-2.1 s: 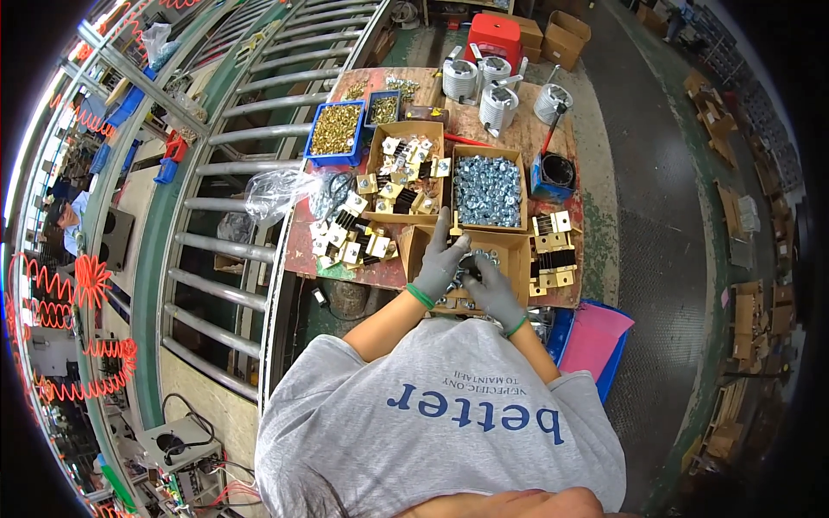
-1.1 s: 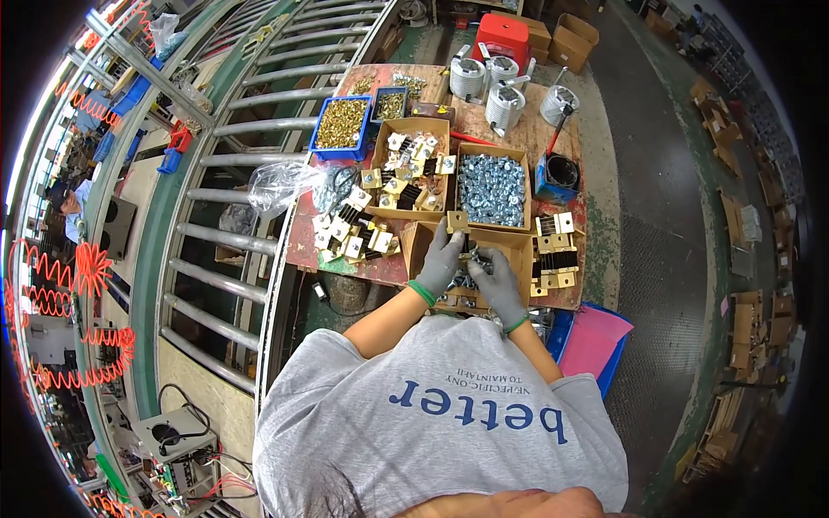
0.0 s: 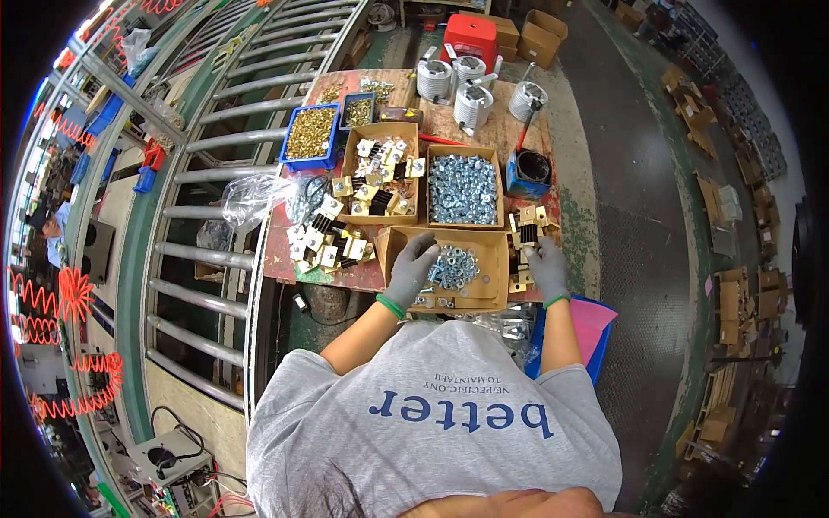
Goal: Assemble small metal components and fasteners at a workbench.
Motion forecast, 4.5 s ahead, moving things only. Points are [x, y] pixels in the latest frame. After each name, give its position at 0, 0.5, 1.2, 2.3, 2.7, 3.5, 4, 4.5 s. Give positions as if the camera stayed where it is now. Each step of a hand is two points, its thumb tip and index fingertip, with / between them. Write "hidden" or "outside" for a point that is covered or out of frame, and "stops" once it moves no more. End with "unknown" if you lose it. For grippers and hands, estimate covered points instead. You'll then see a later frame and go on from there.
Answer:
brass shunt with black fins: [381, 202] [381, 202] [383, 193] [438, 266] [444, 266] stops
left hand: [436, 248]/[432, 234] [396, 221]/[392, 201] [380, 209]/[392, 196] [444, 273]/[442, 238] [449, 273]/[447, 240] stops
right hand: [526, 246]/[537, 241] [524, 244]/[527, 237] [547, 260]/[546, 254] [464, 251]/[466, 251] [465, 251]/[471, 247] [464, 257]/[463, 252] [456, 259]/[458, 258] [463, 254]/[466, 248]

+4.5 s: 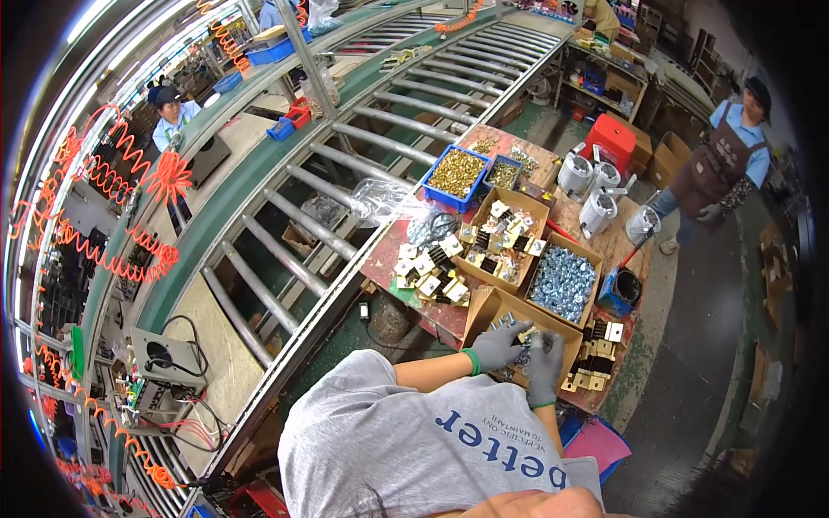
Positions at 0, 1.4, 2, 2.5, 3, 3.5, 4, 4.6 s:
brass shunt with black fins: [518, 342] [509, 337] [496, 345] [510, 326] stops
left hand: [518, 347]/[528, 321] [504, 343]/[516, 320] [502, 337]/[502, 348] [523, 317]/[523, 321] [520, 316]/[531, 307] [533, 309]/[531, 298] [529, 317]/[531, 298] [524, 310]/[526, 298]
right hand: [539, 336]/[542, 333] [524, 341]/[532, 334] [525, 334]/[535, 332] [512, 335]/[508, 337] [509, 337]/[514, 339] [516, 336]/[521, 336] [508, 338]/[515, 336] [509, 338]/[517, 338]

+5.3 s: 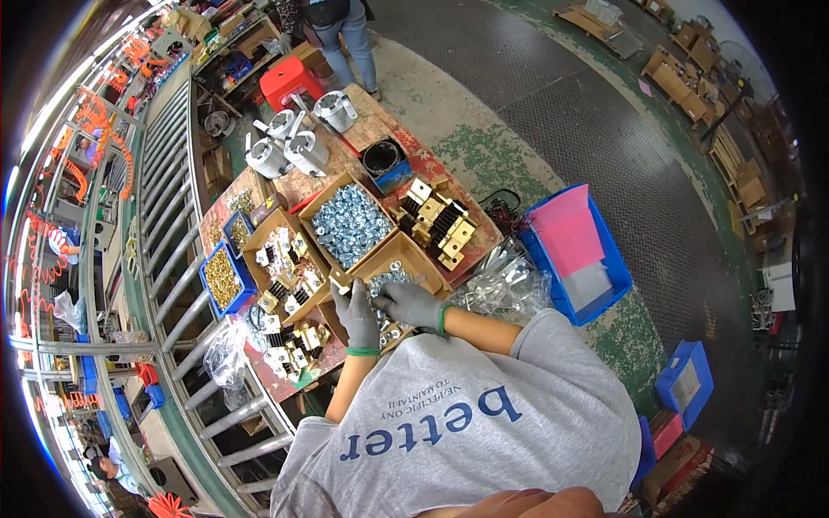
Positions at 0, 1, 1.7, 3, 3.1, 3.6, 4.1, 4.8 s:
brass shunt with black fins: [360, 295] [355, 291] [376, 286] [445, 198] [433, 204] stops
brass shunt with black fins: hidden hidden [270, 342] [271, 331] [266, 329] [360, 319] [368, 312] [377, 313]
left hand: [355, 280]/[345, 271] [352, 284]/[352, 279] [368, 281]/[369, 272] [287, 331]/[266, 324] [287, 331]/[264, 322] [383, 313]/[368, 294] [392, 308]/[374, 281] [401, 308]/[381, 277]
right hand: [377, 308]/[383, 298] [378, 303]/[382, 284] [377, 299]/[373, 288] [441, 212]/[442, 205] [434, 224]/[435, 216] [371, 302]/[377, 291] [383, 281]/[385, 276] [393, 284]/[394, 275]

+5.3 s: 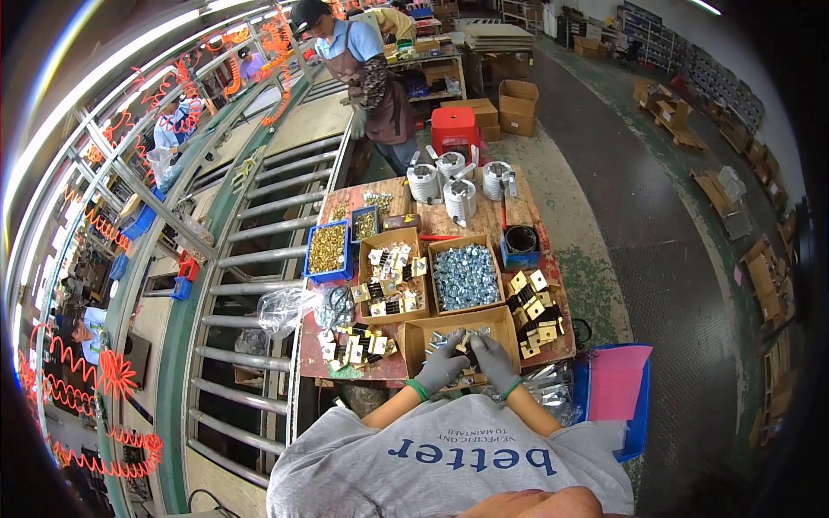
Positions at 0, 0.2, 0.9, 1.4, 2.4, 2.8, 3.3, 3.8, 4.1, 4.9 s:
brass shunt with black fins: [460, 352] [456, 349] [458, 351] [459, 354] [454, 363] [454, 361] [444, 340] [445, 337] stops
left hand: [466, 359]/[461, 328] [462, 359]/[457, 329] [464, 359]/[459, 329] [468, 362]/[463, 335] [464, 354]/[472, 359] [461, 352]/[471, 356] [453, 329]/[451, 315] [456, 323]/[448, 303] stops
right hand: [471, 342]/[475, 341] [474, 336]/[479, 332] [474, 335]/[475, 333] [469, 344]/[473, 342] [469, 341]/[477, 335] [477, 337]/[482, 332] [455, 351]/[455, 350] [460, 349]/[462, 340] [460, 352]/[464, 342] [465, 349]/[470, 345]

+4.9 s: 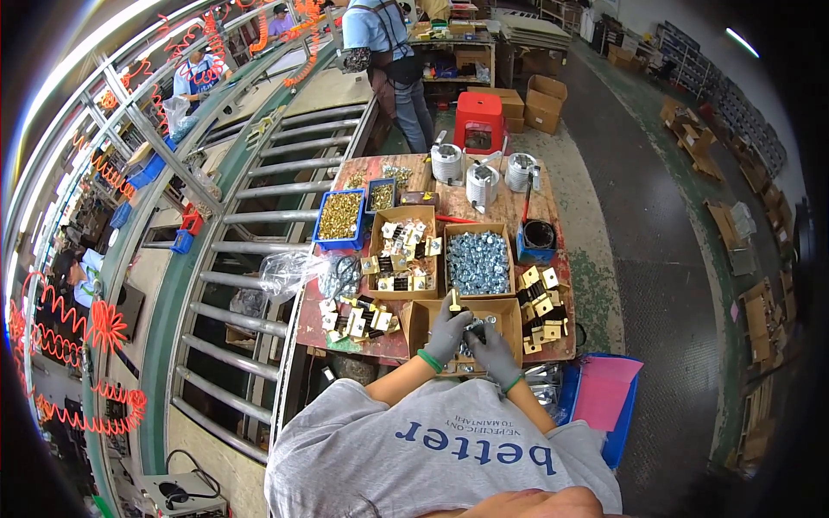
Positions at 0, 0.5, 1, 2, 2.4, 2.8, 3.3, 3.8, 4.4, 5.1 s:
brass shunt with black fins: [460, 325] [460, 326] [460, 321] [458, 326] [458, 325] [459, 323] [471, 322] [540, 290] [547, 293] [550, 305]
left hand: [469, 315]/[462, 293] [469, 315]/[462, 295] [467, 310]/[461, 291] [466, 315]/[461, 296] [465, 312]/[463, 298] [463, 309]/[463, 305] [474, 312]/[476, 306] [439, 319]/[433, 307] [378, 335]/[381, 312] [378, 336]/[374, 308]
right hand: [469, 337]/[474, 334] [467, 342]/[470, 332] [475, 334]/[475, 331] [469, 346]/[471, 344] [472, 337]/[471, 332] [474, 338]/[481, 330] [480, 331]/[477, 330] [540, 299]/[550, 292] [554, 298]/[558, 293] [517, 306]/[516, 302]

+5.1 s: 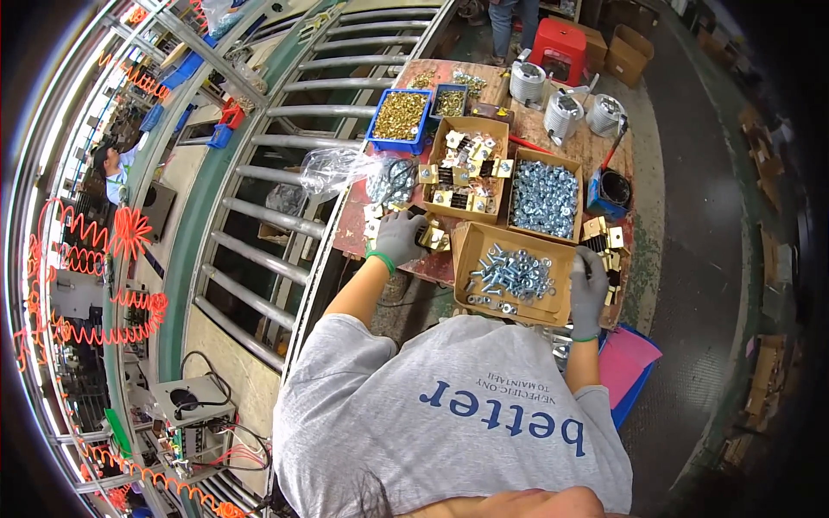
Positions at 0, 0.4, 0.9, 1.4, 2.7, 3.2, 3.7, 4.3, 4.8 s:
brass shunt with black fins: [390, 231] [390, 224] [389, 221] [413, 216] [517, 276] [527, 278] [523, 284] [507, 278] [509, 279]
left hand: [422, 252]/[423, 221] [402, 256]/[409, 221] [396, 254]/[401, 231] [424, 246]/[434, 223] [508, 273]/[521, 257] [519, 274]/[532, 261] [509, 285]/[517, 255] [505, 285]/[502, 252] [508, 287]/[506, 251]
right hand: [578, 258]/[577, 252] [573, 268]/[572, 261] [554, 268]/[552, 263] [508, 282]/[507, 270] [521, 262]/[524, 256] [528, 262]/[525, 263] [537, 276]/[542, 269] [514, 276]/[521, 265] [523, 266]/[522, 265]

